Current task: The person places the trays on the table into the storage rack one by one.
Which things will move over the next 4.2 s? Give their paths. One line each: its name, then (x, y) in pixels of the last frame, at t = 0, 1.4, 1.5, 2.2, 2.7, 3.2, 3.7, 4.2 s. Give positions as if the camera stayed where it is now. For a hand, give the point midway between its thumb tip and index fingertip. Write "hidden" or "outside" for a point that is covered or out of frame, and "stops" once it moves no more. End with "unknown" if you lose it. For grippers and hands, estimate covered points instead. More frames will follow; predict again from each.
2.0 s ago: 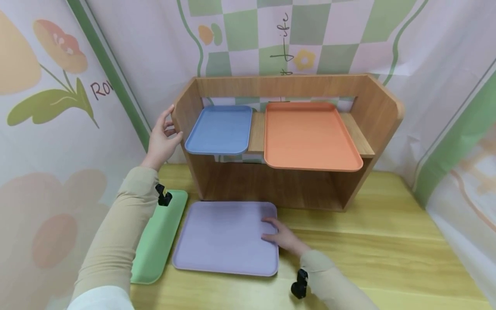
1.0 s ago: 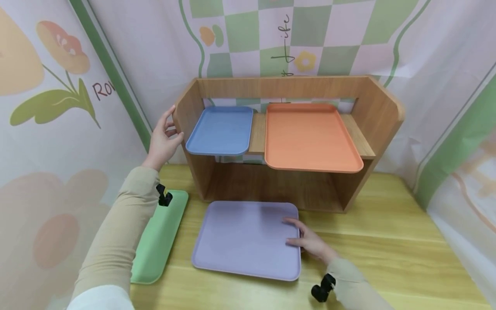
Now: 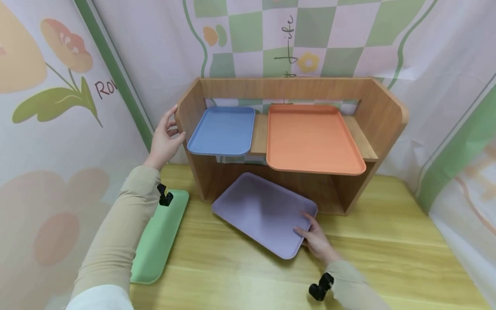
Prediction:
purple tray: (264, 214) (254, 205) (254, 205) (249, 197) (249, 198) (249, 199) (242, 199) (237, 195)
right hand: (308, 220) (289, 225) (288, 225) (268, 222) (288, 215) (295, 218) (283, 223) (276, 220)

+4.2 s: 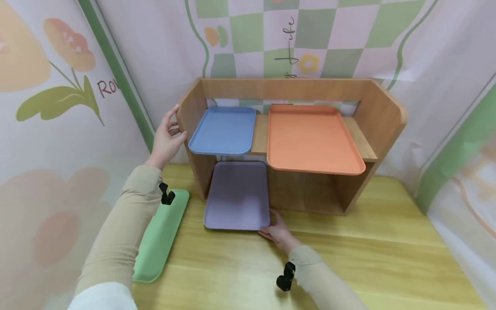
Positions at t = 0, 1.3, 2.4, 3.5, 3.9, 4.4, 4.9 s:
left hand: (192, 118) (193, 119) (193, 119) (194, 119) (193, 119) (176, 135) (168, 197)
right hand: (276, 219) (286, 224) (406, 164) (407, 122) stops

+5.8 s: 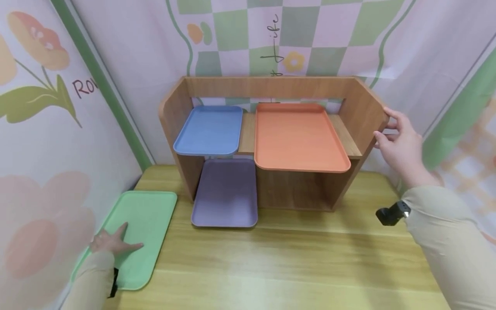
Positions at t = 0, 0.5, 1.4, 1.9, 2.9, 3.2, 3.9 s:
green tray: (133, 237) (133, 236) (145, 236) (147, 236) (146, 239) (145, 237) (144, 228)
left hand: (144, 233) (144, 233) (157, 233) (155, 233) (146, 233) (142, 229) (132, 219)

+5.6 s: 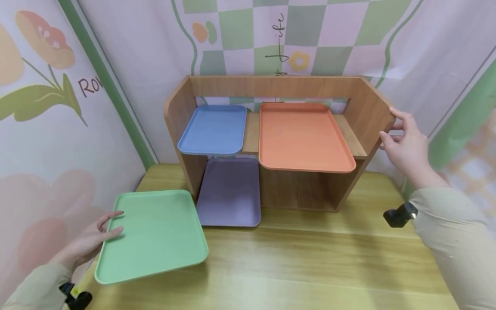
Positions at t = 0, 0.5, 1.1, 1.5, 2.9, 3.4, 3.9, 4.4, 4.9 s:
green tray: (153, 235) (168, 243) (232, 237) (272, 232) (307, 214) stops
left hand: (135, 219) (148, 226) (211, 217) (250, 212) (287, 205) (282, 211) (281, 209) (283, 224) (281, 230)

